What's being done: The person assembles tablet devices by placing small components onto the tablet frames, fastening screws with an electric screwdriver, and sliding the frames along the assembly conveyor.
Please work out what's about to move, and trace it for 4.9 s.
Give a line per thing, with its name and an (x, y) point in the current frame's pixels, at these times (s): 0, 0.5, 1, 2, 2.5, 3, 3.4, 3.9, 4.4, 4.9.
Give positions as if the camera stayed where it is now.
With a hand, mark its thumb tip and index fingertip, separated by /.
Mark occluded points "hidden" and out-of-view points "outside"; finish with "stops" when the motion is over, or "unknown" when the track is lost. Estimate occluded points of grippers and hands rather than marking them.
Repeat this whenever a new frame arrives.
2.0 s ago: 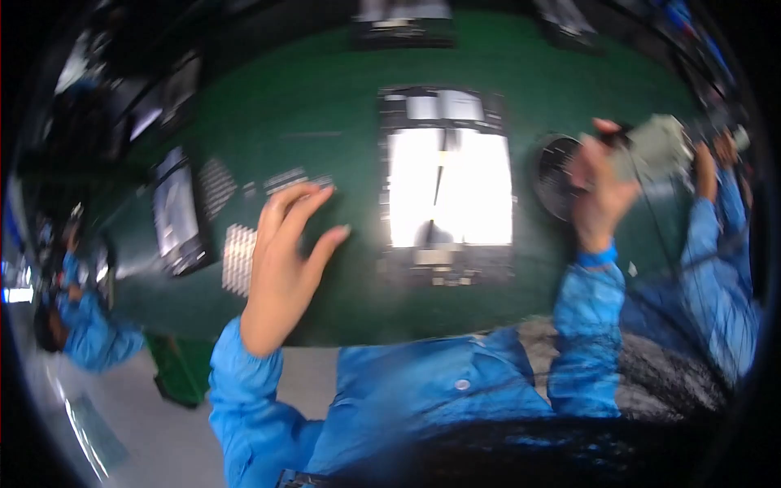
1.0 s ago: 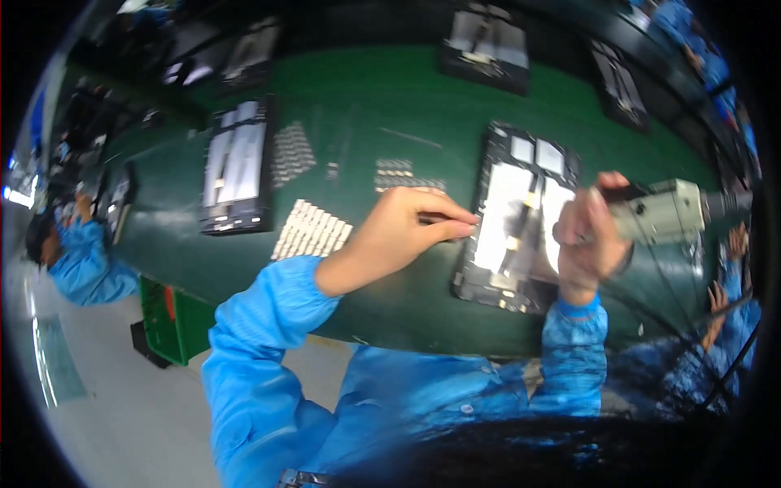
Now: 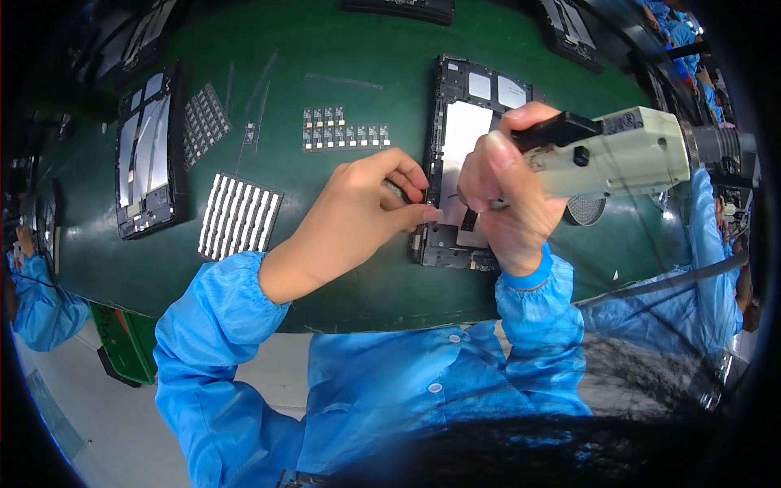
electric screwdriver: (607, 155) (579, 159) (571, 149) (680, 206) (666, 177) (665, 178) (662, 175) (681, 198) (581, 176) (574, 176)
left hand: (429, 217)/(414, 190) (433, 218)/(413, 190) (433, 218)/(414, 193) (414, 216)/(400, 190) (404, 215)/(391, 192) (405, 214)/(392, 191) (412, 212)/(398, 190) (431, 204)/(418, 191) stops
right hand: (490, 139)/(502, 113) (458, 142)/(484, 103) (439, 146)/(466, 125) (640, 172)/(651, 160) (614, 150)/(625, 138) (612, 152)/(621, 144) (614, 148)/(623, 139) (640, 164)/(652, 150) (456, 166)/(489, 118) (452, 165)/(488, 126)

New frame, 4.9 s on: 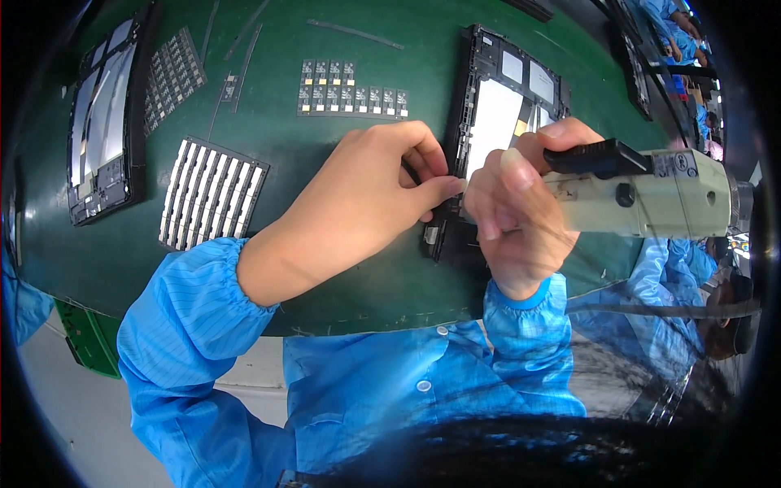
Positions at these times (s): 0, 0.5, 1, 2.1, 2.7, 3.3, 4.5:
electric screwdriver: (637, 198) (654, 203) (648, 212) (643, 210) (659, 219) (662, 229) (641, 210)
left hand: (446, 187)/(433, 178) (450, 182)/(440, 170) (438, 202)/(446, 168) (443, 195)/(439, 171) (447, 201)/(450, 169) (448, 217)/(456, 201) (441, 199)/(438, 179)
right hand: (503, 157)/(547, 120) (533, 153)/(569, 120) (524, 162)/(572, 120) (516, 166)/(571, 121) (551, 165)/(599, 127) (568, 179)/(625, 146) (495, 167)/(549, 132)

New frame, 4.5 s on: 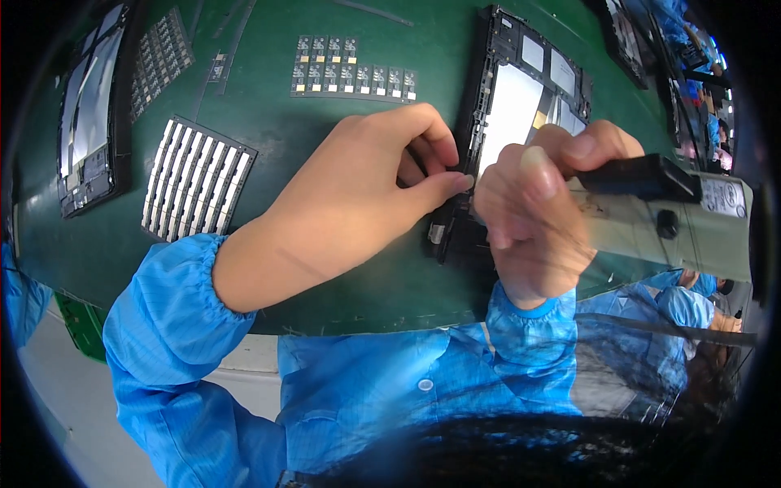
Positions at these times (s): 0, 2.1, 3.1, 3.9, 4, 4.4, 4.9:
electric screwdriver: (665, 222) (714, 230) (696, 208) (700, 216) (703, 224) (713, 211) (716, 201)
black tablet frame with silver panel: hidden outside (557, 148) stops
right hand: (506, 158)/(569, 122) (687, 191)/(695, 169) (664, 181)/(669, 161) (668, 182)/(672, 166) (679, 190)/(682, 171) (680, 170)/(688, 145) (679, 155)/(678, 129)

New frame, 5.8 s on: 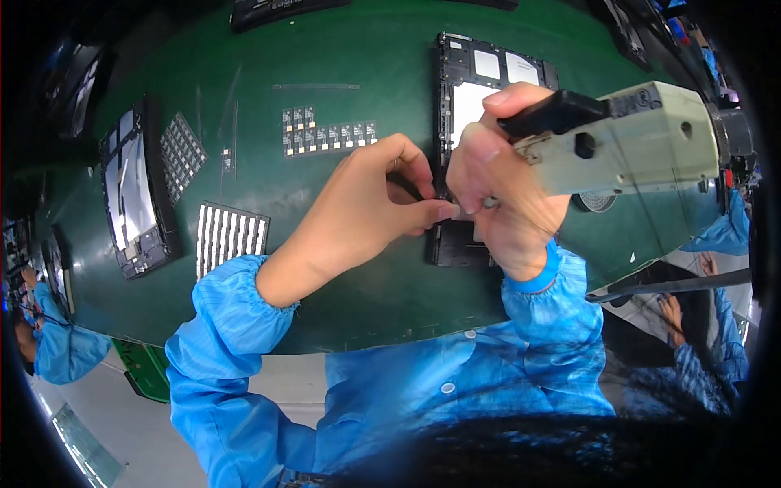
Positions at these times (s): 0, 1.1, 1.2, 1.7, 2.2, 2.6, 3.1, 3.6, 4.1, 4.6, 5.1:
electric screwdriver: (616, 144) (574, 114) (532, 110) (715, 217) (703, 178) (699, 176) (695, 176) (652, 202) (617, 180) (541, 166) (662, 176)
black tablet frame with silver panel: (495, 146) (495, 146) (495, 146) (495, 146) (495, 146) (495, 146) (495, 146) (495, 146) (495, 146) (495, 146) (516, 155)
left hand: (448, 209)/(421, 187) (435, 210)/(424, 177) (426, 208)/(419, 167) (422, 207)/(403, 184) (416, 210)/(401, 185) (419, 211)/(403, 186) (418, 211)/(398, 188) (450, 191)/(427, 188) (448, 196)/(434, 190) (429, 184)/(424, 179) (467, 275)/(471, 205)
right hand: (471, 132)/(483, 90) (423, 152)/(435, 119) (403, 170)/(403, 125) (649, 169)/(660, 145) (655, 144)/(662, 132) (650, 144)/(657, 128) (640, 142)/(651, 125) (504, 177)/(534, 117) (476, 165)/(506, 114) (416, 182)/(424, 163) (566, 160)/(587, 124)

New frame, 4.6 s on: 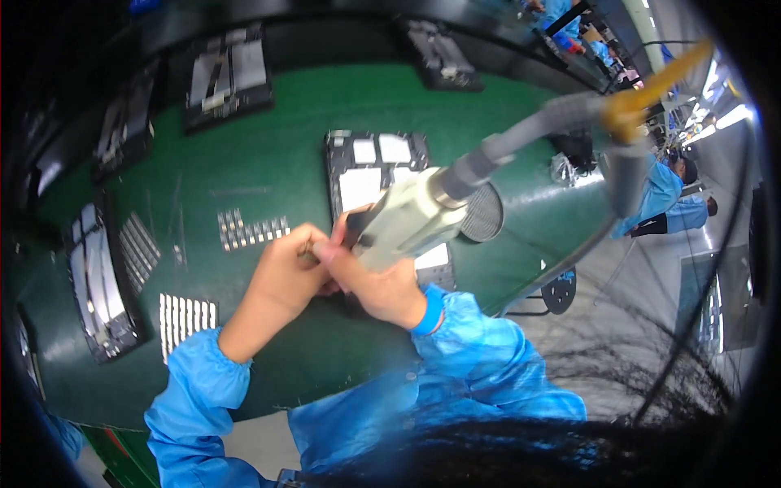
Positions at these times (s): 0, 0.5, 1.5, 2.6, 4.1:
electric screwdriver: (409, 220) (511, 189) (583, 184) (600, 186) (603, 185)
black tablet frame with silver panel: (386, 210) (394, 217) (345, 27) stops
black tablet frame with silver panel: (229, 76) (229, 76) (209, 74) (430, 218) (454, 228)
left hand: (337, 256)/(333, 254) (385, 319)/(371, 264) (222, 138)/(185, 99) (372, 298)/(348, 250) (357, 237)/(361, 219)
right hand: (323, 254)/(326, 240) (423, 209)/(437, 178) (515, 186)/(517, 165) (555, 179)/(560, 161) (555, 182)/(562, 167)

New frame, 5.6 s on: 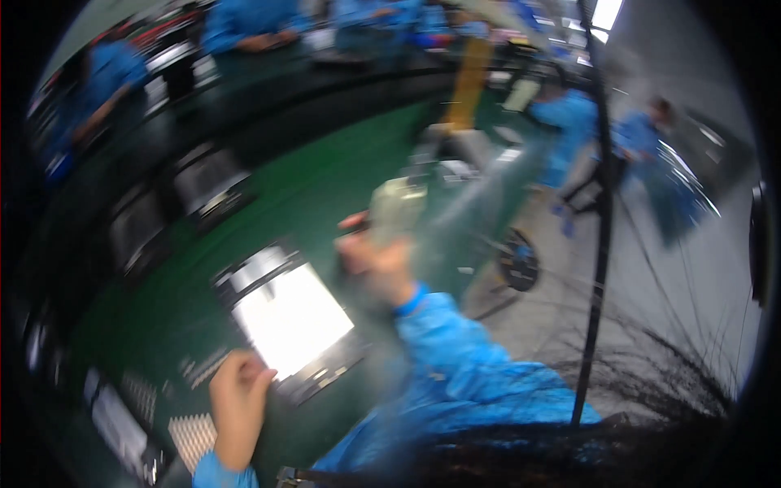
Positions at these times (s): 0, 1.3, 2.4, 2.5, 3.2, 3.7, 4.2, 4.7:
electric screwdriver: (394, 213) (429, 197) (451, 194) (449, 194) (328, 265) (320, 273) (318, 280) (311, 282)
left hand: (274, 372)/(263, 366) (286, 380)/(271, 371) (293, 365)/(282, 361) (293, 365)/(281, 360) (300, 369)/(281, 361) (301, 376)/(289, 361) (297, 371)/(292, 366) (294, 371)/(287, 363)
right hand: (347, 240)/(351, 223) (380, 222)/(384, 203) (396, 212)/(398, 191) (397, 213)/(397, 192) (268, 320)/(269, 292) (275, 310)/(269, 277) (276, 315)/(262, 282) (275, 321)/(259, 286)

